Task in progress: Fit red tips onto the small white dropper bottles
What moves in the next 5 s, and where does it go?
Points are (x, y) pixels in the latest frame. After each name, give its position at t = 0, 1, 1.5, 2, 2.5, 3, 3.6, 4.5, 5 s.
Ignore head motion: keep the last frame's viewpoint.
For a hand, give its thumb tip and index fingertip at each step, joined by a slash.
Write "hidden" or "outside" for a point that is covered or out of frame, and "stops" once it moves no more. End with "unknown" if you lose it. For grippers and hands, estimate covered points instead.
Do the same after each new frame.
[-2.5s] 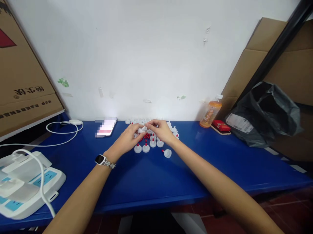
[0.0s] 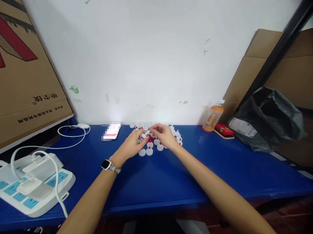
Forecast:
white dropper cap: hidden hidden hidden hidden hidden hidden (135, 130) (139, 132) (145, 134)
left hand: (149, 138)/(148, 135) (150, 136)/(151, 132) (139, 136)/(137, 135) (138, 141)/(133, 144) (132, 132)/(133, 133) (133, 130)/(133, 127) (140, 131)/(139, 129) (143, 132)/(143, 130) (149, 135)/(149, 133)
right hand: (150, 129)/(150, 130) (148, 127)/(152, 131) (151, 130)/(151, 129) (140, 143)/(139, 145) (149, 124)/(145, 122) (147, 124)/(145, 125) (144, 144)/(144, 142) (144, 144)/(145, 144) (152, 126)/(151, 126)

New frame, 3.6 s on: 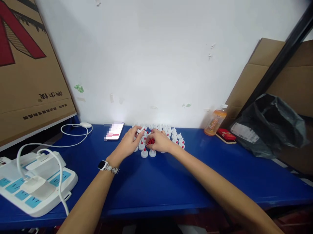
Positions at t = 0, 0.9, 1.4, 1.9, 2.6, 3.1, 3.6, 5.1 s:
white dropper cap: (139, 131) (143, 133) (150, 135) (149, 135) hidden hidden hidden hidden
left hand: (144, 132)/(143, 130) (147, 134)/(147, 132) (153, 137)/(153, 135) (153, 137)/(153, 133) (146, 141)/(143, 141) (147, 149)/(145, 150) (147, 145)/(146, 146) (149, 140)/(148, 143)
right hand: (148, 146)/(147, 144) (147, 145)/(148, 146) (156, 128)/(155, 127) (155, 130)/(155, 133) (151, 142)/(151, 143) (153, 144)/(151, 146) (158, 145)/(157, 145) (156, 125)/(156, 125)

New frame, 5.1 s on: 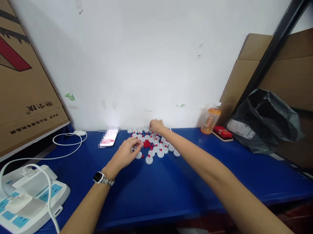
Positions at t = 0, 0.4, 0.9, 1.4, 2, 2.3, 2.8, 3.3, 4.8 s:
white dropper cap: (151, 129) (141, 141) (135, 140) (139, 142) (143, 145) (144, 146) (142, 145) (141, 143) hidden
small red tip: hidden hidden hidden (149, 137) (145, 140) (144, 140) (144, 140) (141, 138) hidden
left hand: (142, 145)/(142, 148) (144, 146)/(143, 134) (139, 142)/(139, 136) (143, 144)/(142, 142) (146, 148)/(147, 147) (147, 148)/(146, 148) (146, 147)/(145, 146) (144, 145)/(144, 145) (138, 142)/(138, 145)
right hand: (151, 128)/(151, 128) (144, 136)/(144, 137) (142, 156)/(144, 154) (149, 138)/(148, 136) (146, 140)/(147, 141) (146, 141)/(146, 141) (146, 141)/(146, 144) (144, 139)/(143, 140) (147, 127)/(146, 127)

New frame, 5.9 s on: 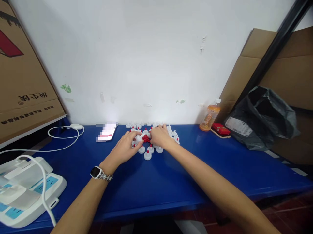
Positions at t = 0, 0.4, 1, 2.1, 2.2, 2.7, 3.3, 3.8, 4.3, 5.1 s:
white dropper cap: (139, 138) (139, 140) (139, 140) (141, 137) (141, 137) (144, 135) (156, 122) hidden hidden hidden
white dropper cap: hidden hidden hidden hidden hidden hidden hidden hidden (138, 125) (138, 136)
small red tip: hidden hidden (150, 139) (147, 132) (146, 132) (147, 131) (156, 116) hidden hidden hidden
left hand: (142, 141)/(143, 136) (143, 142)/(143, 138) (143, 143)/(143, 138) (144, 141)/(145, 133) (144, 141)/(145, 132) (147, 139)/(147, 131) (146, 127)/(145, 119) (135, 130)/(135, 132) (134, 132)/(134, 131) (142, 138)/(143, 134)
right hand: (152, 140)/(153, 138) (151, 140)/(151, 141) (151, 142)/(152, 142) (147, 132)/(147, 133) (147, 132)/(147, 133) (148, 129)/(150, 133) (155, 117)/(155, 116) (146, 125)/(146, 125) (139, 123)/(139, 124) (148, 148)/(150, 145)

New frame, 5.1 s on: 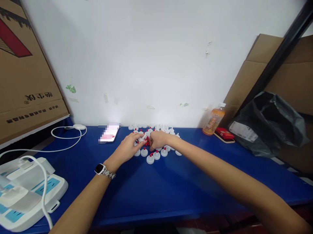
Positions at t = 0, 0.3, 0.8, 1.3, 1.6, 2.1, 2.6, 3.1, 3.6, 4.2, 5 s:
white dropper cap: (141, 139) (142, 139) (141, 139) (138, 138) (138, 138) (140, 136) (144, 138) (146, 137) (149, 128) hidden hidden
white dropper cap: hidden hidden hidden hidden hidden hidden hidden hidden hidden (145, 126) (141, 140)
small red tip: hidden hidden hidden hidden hidden (150, 130) (148, 133) (148, 133) (149, 123) hidden hidden
left hand: (146, 141)/(147, 136) (146, 141)/(146, 137) (146, 141)/(146, 137) (142, 139)/(143, 135) (143, 140)/(143, 136) (144, 137)/(144, 133) (148, 140)/(148, 137) (150, 140)/(150, 134) (145, 139)/(142, 132) (143, 149)/(140, 150) (144, 142)/(146, 133)
right hand: (151, 151)/(153, 149) (152, 152)/(155, 150) (151, 149)/(150, 146) (146, 147)/(144, 149) (147, 147)/(145, 149) (151, 133)/(150, 133) (148, 130)/(150, 134) (149, 130)/(152, 136) (149, 123)/(152, 124) (144, 123)/(145, 123) (146, 133)/(144, 136)

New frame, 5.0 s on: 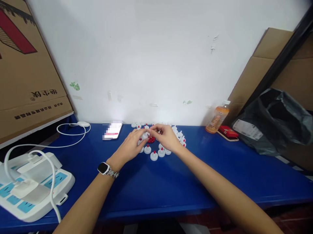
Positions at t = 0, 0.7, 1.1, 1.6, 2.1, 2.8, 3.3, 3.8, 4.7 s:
white dropper cap: (145, 136) (143, 136) (144, 136) (147, 135) (147, 134) (153, 128) hidden hidden hidden
small red tip: hidden hidden (152, 137) (151, 130) (149, 129) (152, 124) hidden hidden hidden
left hand: (148, 138)/(149, 129) (146, 139)/(148, 132) (146, 138)/(148, 133) (149, 139)/(150, 131) (150, 138)/(149, 126) (151, 138)/(146, 122) (148, 144)/(147, 147) (144, 136)/(141, 142) (148, 138)/(148, 133)
right hand: (150, 129)/(148, 132) (153, 141)/(154, 141) (153, 138)/(153, 140) (152, 130)/(151, 131) (152, 129)/(151, 133) (151, 125)/(153, 125) (151, 122)/(149, 121) unknown

